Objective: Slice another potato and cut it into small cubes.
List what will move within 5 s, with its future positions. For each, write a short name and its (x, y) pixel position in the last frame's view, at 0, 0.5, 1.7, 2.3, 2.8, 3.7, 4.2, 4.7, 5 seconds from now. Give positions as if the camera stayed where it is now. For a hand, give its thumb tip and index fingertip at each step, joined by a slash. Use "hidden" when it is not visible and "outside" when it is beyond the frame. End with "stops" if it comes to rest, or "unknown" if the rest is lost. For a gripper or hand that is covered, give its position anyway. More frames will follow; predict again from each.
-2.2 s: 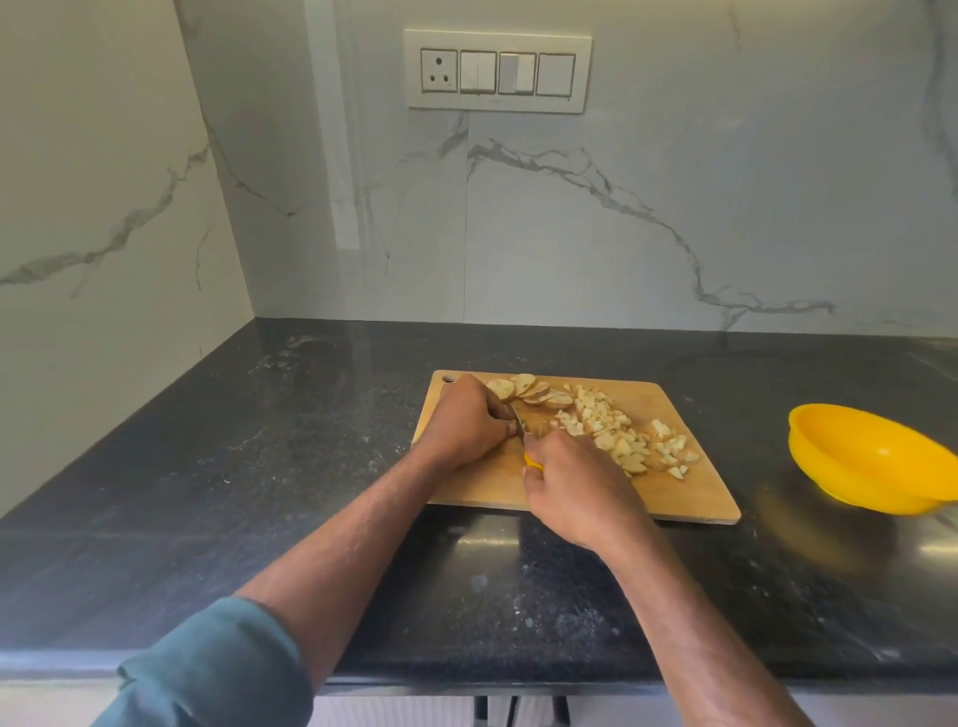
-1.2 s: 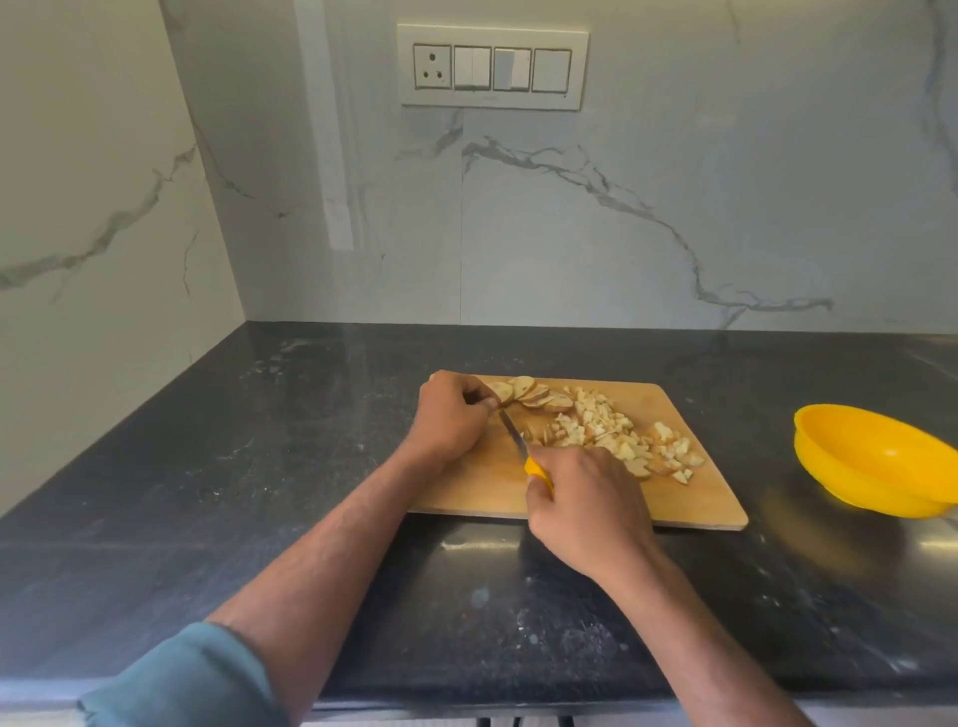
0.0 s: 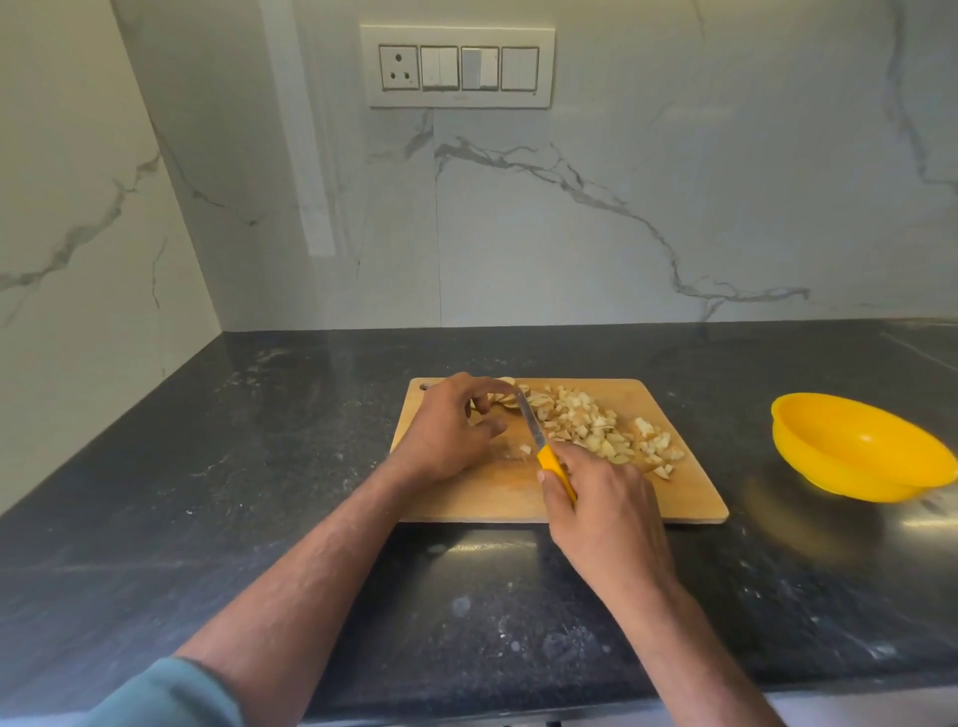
yellow-handled knife: (543, 447) (558, 414) (558, 453) (541, 457) (543, 454) (524, 455) (501, 450) (497, 454) (499, 464)
round potato slice: (479, 409) (473, 397) (467, 421) (481, 442) (490, 443) (473, 440) stops
left hand: (505, 415)/(519, 384) (482, 402)/(478, 386) (472, 430)/(489, 396) (483, 445)/(479, 431) (479, 433)/(497, 408) (485, 451)/(467, 430) (485, 451)/(484, 399) (486, 450)/(497, 422) (484, 449)/(495, 431)
right hand: (537, 460)/(539, 434) (561, 441)/(561, 417) (560, 464)/(556, 451) (539, 473)/(538, 438) (543, 464)/(532, 423) (521, 468)/(511, 429) (503, 458)/(492, 440) (495, 457)/(485, 438) (507, 474)/(496, 466)

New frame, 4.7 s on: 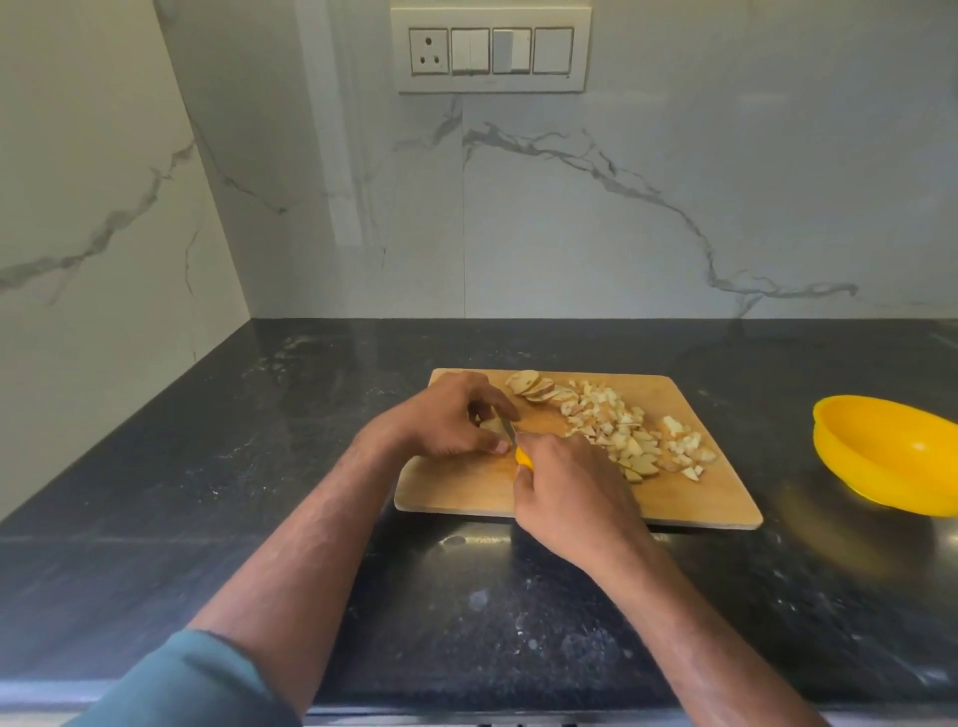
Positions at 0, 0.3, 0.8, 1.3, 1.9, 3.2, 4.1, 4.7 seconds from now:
yellow-handled knife: (518, 448) (520, 458) (561, 454) (508, 444) (518, 477) (501, 460) (500, 442) (494, 445)
left hand: (507, 443)/(519, 416) (505, 442)/(517, 425) (506, 443)/(514, 384) (503, 446)/(506, 384) (502, 444)/(509, 423) (492, 441)/(498, 400) (483, 442)/(474, 402) (479, 440)/(474, 407)
right hand: (516, 451)/(506, 431) (528, 469)/(517, 460) (569, 475)/(558, 449) (512, 450)/(503, 441) (526, 488)/(512, 461) (508, 463)/(496, 438) (501, 443)/(493, 420) (497, 446)/(492, 436)

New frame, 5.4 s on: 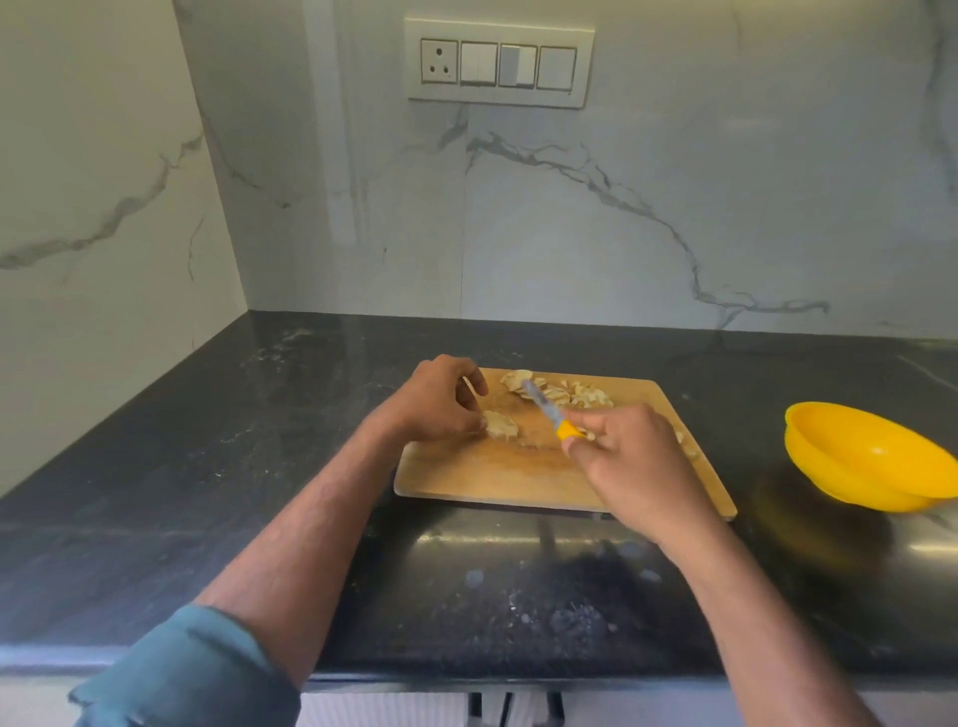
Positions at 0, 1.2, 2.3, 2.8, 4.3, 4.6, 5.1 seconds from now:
yellow-handled knife: (560, 423) (537, 447) (523, 449) (538, 445) (507, 430) (497, 434) (513, 465)
left hand: (486, 425)/(484, 396) (498, 428)/(493, 408) (509, 431)/(495, 415) (496, 430)/(489, 410) (489, 433)/(482, 422) (487, 432)/(483, 420) (487, 426)/(483, 413)
right hand: (565, 440)/(551, 409) (539, 451)/(528, 422) (530, 454)/(516, 432) (544, 461)/(532, 427) (506, 431)/(500, 410) (500, 435)/(493, 412) (521, 472)/(506, 439)

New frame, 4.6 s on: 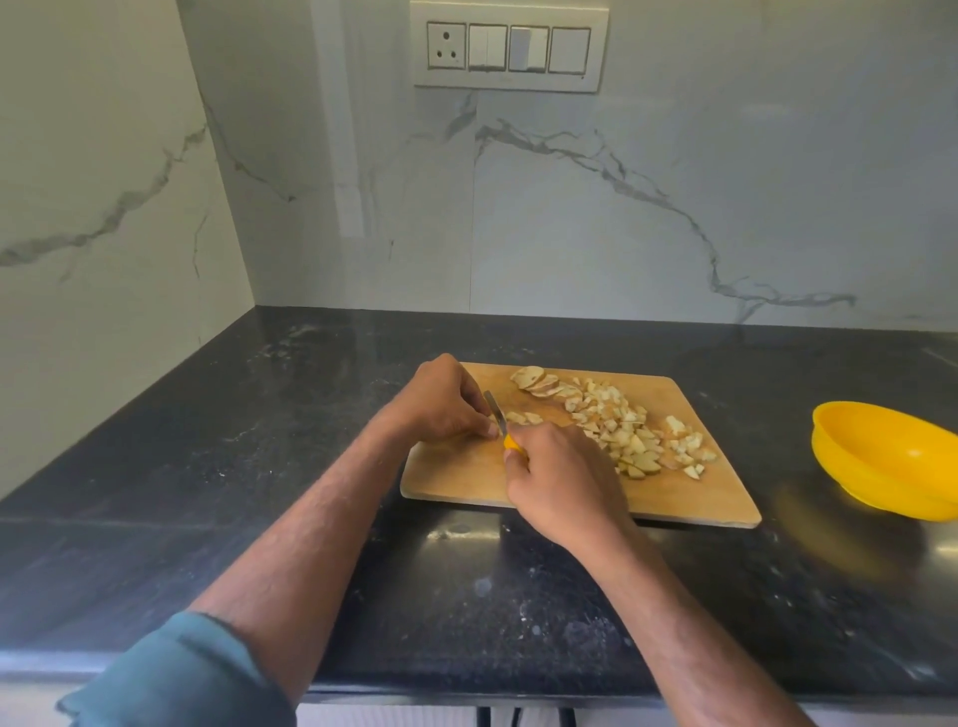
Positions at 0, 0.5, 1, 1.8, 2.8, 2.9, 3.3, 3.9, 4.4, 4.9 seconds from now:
yellow-handled knife: (506, 435) (523, 467) (537, 444) (576, 450) (616, 403) (617, 405) (619, 403) (633, 396) (567, 449) (550, 441)
round potato slice: hidden hidden hidden hidden hidden hidden (576, 379) (566, 339) (496, 416) (500, 424)
left hand: (496, 432)/(491, 419) (495, 425)/(492, 412) (478, 393)/(484, 390) (491, 402)/(495, 396) (566, 382)/(570, 375) (567, 385)/(573, 380) (573, 379)/(573, 380) (547, 324)/(560, 313) (492, 397)/(501, 393) (505, 432)/(496, 402)
right hand: (509, 436)/(502, 412) (531, 476)/(515, 440) (541, 459)/(531, 433) (574, 464)/(567, 446) (615, 413)/(616, 380) (617, 415)/(618, 379) (619, 412)/(617, 381) (629, 404)/(635, 369) (578, 455)/(561, 428) (555, 457)/(545, 432)

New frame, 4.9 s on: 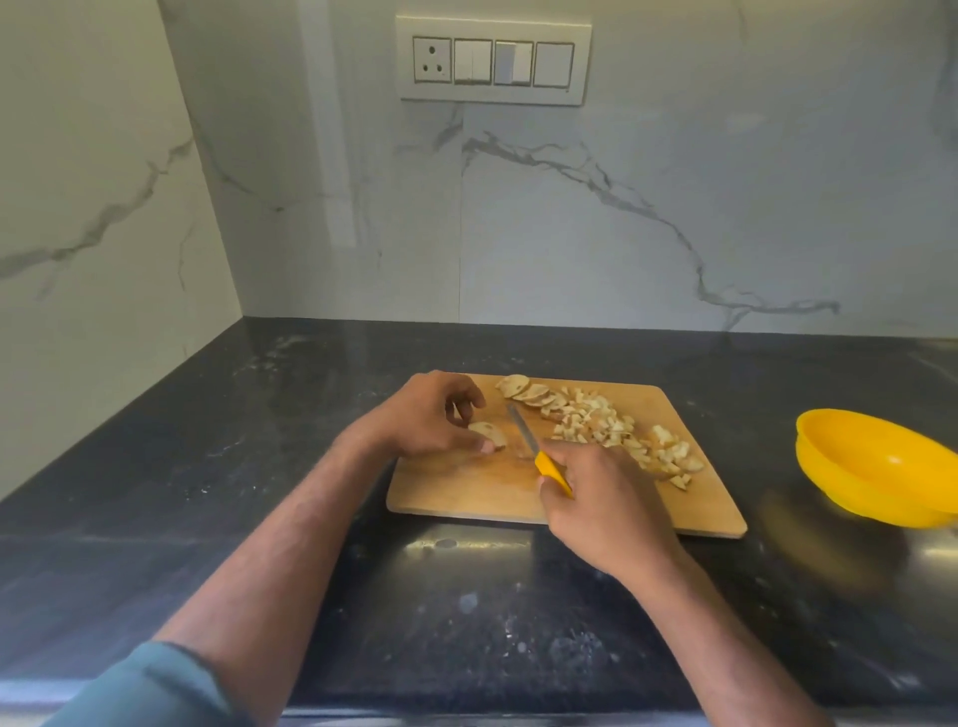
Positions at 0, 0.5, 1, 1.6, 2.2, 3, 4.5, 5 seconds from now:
yellow-handled knife: (537, 453) (512, 451) (507, 460) (555, 464) (502, 449) (507, 470) (498, 458) (492, 465)
left hand: (493, 444)/(484, 413) (492, 443)/(497, 396) (496, 437)/(508, 426) (498, 439)/(509, 401) (489, 444)/(491, 396) (486, 442)/(496, 429) (474, 441)/(468, 417) (481, 445)/(486, 420)
right hand: (542, 468)/(532, 444) (516, 463)/(509, 456) (510, 463)/(503, 457) (563, 487)/(546, 447) (510, 463)/(506, 463) (520, 482)/(501, 445) (505, 470)/(497, 462) (503, 477)/(497, 465)

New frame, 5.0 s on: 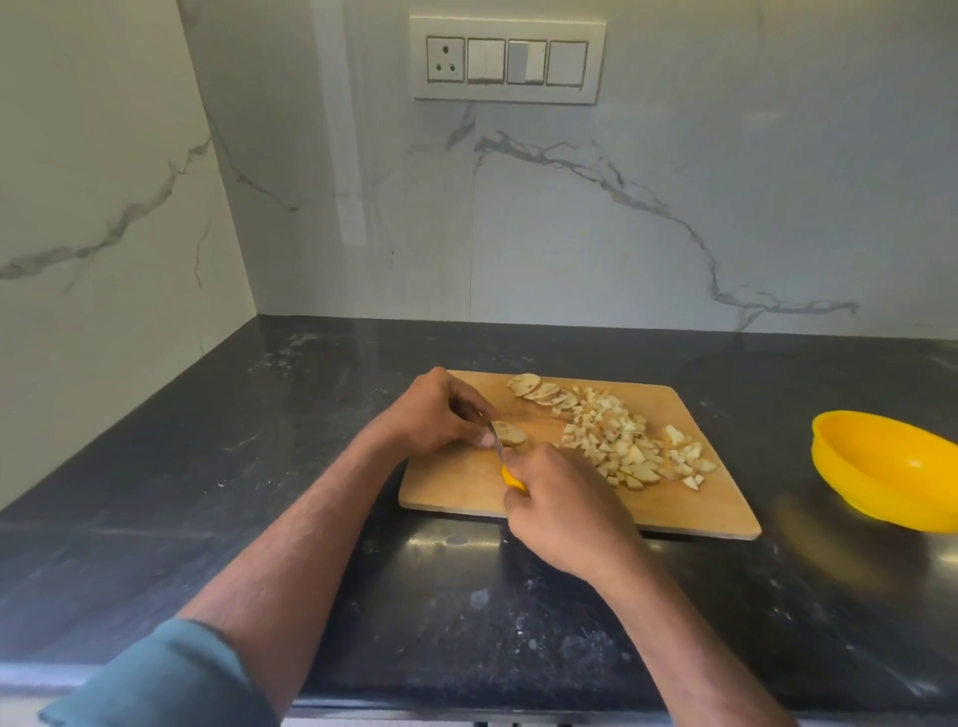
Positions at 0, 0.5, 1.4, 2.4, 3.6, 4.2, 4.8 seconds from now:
yellow-handled knife: (503, 463) (559, 461) (546, 462) (517, 448) (507, 443) (527, 451) (512, 464)
right hand: (514, 475)/(508, 463) (564, 472)/(543, 442) (549, 465)/(537, 430) (523, 456)/(514, 452) (509, 449)/(507, 456) (527, 462)/(519, 423) (514, 469)/(505, 426)

